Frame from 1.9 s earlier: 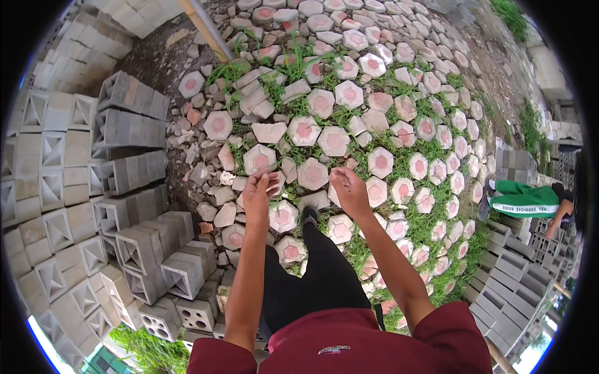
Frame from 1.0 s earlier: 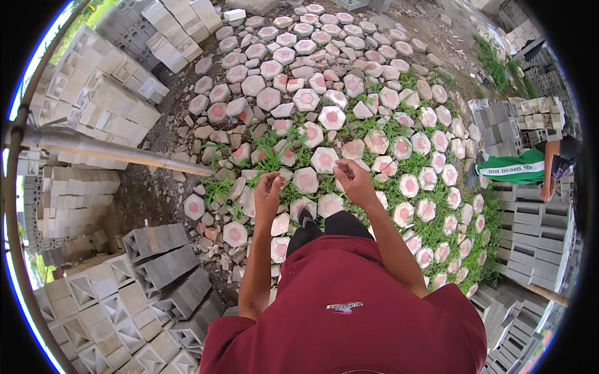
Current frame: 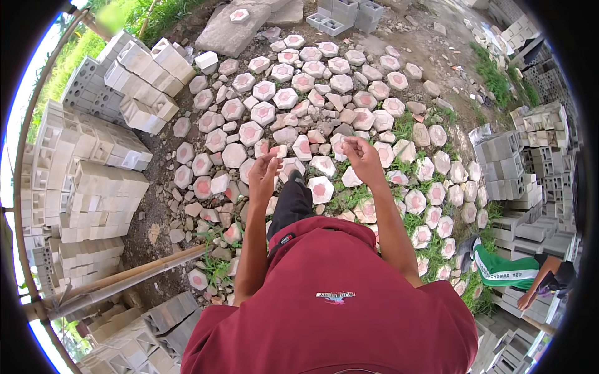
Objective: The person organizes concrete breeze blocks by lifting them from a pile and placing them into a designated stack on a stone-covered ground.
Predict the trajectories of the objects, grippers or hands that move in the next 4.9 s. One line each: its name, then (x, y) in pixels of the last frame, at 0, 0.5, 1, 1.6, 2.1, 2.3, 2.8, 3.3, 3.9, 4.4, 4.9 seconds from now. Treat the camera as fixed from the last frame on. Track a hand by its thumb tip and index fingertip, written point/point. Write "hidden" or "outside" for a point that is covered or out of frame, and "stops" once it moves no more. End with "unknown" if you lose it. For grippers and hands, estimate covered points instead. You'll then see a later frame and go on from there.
left hand: (274, 158)/(276, 156) (285, 47)/(287, 48) (285, 14)/(288, 16) outside outside outside outside outside outside outside outside
right hand: (345, 145)/(345, 141) (333, 51)/(335, 52) (322, 14)/(320, 17) outside outside outside outside outside outside outside outside

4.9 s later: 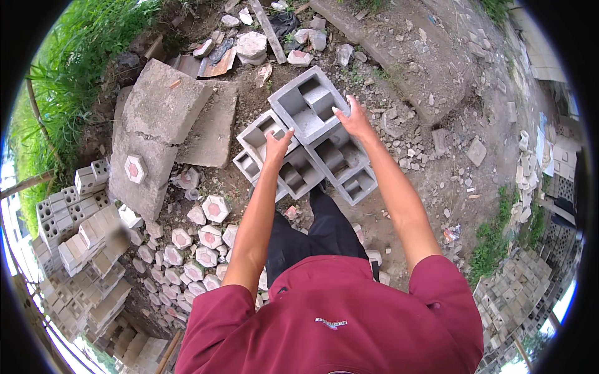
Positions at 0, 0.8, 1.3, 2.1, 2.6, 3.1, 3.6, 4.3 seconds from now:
gray concrete breeze block: (310, 103) (299, 143) (260, 224) (209, 339) (197, 358) (191, 366) outside outside
left hand: (293, 130)/(274, 132) (285, 169)/(274, 154) (255, 258)/(238, 241) (221, 356)/(217, 344) (215, 371)/(214, 364) outside/(211, 369) outside outside
right hand: (335, 111)/(348, 95) (329, 150)/(330, 147) (275, 200)/(281, 188) (196, 337)/(200, 322) (174, 355)/(181, 341) (175, 364)/(179, 351) outside/(185, 368) outside

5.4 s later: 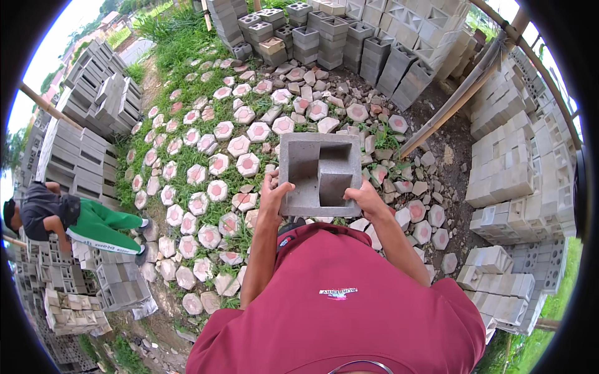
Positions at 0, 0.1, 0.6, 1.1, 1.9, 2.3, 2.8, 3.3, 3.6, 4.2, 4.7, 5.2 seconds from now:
gray concrete breeze block: (320, 175) (315, 156) (312, 108) (312, 59) (297, 33) (291, 32) (312, 43) (338, 54) (342, 65) stops
left hand: (291, 187)/(282, 173) (285, 165)/(279, 153) (287, 112)/(282, 108) (293, 61)/(287, 62) (284, 33)/(284, 36) (280, 30)/(281, 32) (301, 40)/(300, 42) (328, 51)/(324, 57) (332, 63)/(332, 68) (336, 72)/(336, 75) (334, 69)/(334, 72) (339, 57)/(339, 58)
right hand: (345, 195)/(343, 177) (339, 175)/(337, 160) (331, 122)/(330, 116) (330, 68)/(329, 65) (307, 42)/(307, 42) (297, 42)/(299, 43) (314, 54)/(318, 56) (341, 62)/(345, 65) (344, 73)/(348, 76) (346, 79)/(349, 80) (347, 75)/(350, 77) (355, 68)/(356, 71)

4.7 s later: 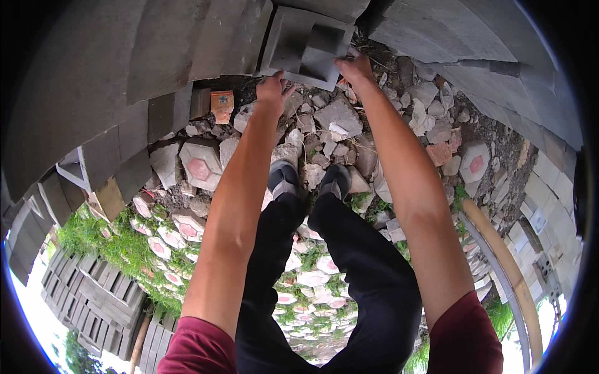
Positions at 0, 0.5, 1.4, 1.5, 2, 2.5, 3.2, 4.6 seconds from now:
left hand: (282, 73)/(283, 71) (332, 206)/(324, 167) (373, 363)/(386, 349) outside/(386, 366) outside outside outside outside/(426, 373)
right hand: (332, 62)/(341, 55) (420, 207)/(417, 192) (375, 373)/(384, 364) outside outside outside outside outside

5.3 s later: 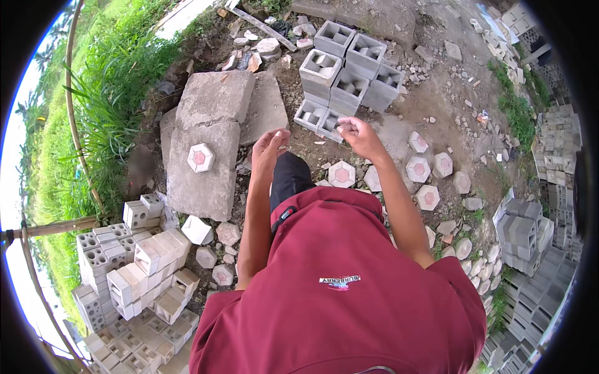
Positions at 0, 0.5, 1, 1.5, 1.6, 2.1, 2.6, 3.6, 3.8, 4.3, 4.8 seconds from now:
pale whitish concrete breeze block: (320, 68) (320, 68) (320, 68) (324, 71) (324, 72) (323, 63) (321, 58) (324, 183) (328, 212) (352, 284) (381, 327)
left hand: (279, 133)/(284, 130) (296, 61)/(299, 65) (306, 73)/(297, 71) (313, 77)/(312, 81) (315, 78)/(315, 81) (303, 73)/(302, 70) (297, 56)/(301, 51) (330, 156)/(359, 167) (333, 183)/(351, 199) (372, 269)/(383, 282) (398, 314)/(398, 319)
right hand: (339, 133)/(339, 126) (359, 92)/(361, 94) (337, 77)/(347, 83) (336, 74)/(344, 78) (336, 74)/(342, 79) (333, 74)/(340, 74) (326, 87)/(350, 86) (311, 233)/(320, 219) (295, 261)/(307, 247) (322, 311)/(322, 297) (353, 345)/(349, 330)

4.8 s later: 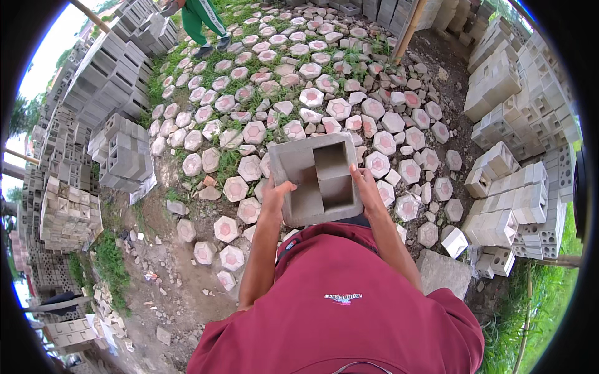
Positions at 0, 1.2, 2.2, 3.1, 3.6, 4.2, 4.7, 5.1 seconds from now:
pale whitish concrete breeze block: (315, 180) (307, 19) outside outside outside outside (343, 0) (346, 7)
left hand: (291, 187)/(289, 170) (291, 29)/(289, 28) outside outside outside outside outside (341, 5)/(341, 8)
right hand: (354, 166)/(352, 173) (325, 23)/(331, 26) outside outside outside outside (344, 4)/(351, 8) (349, 12)/(356, 15)

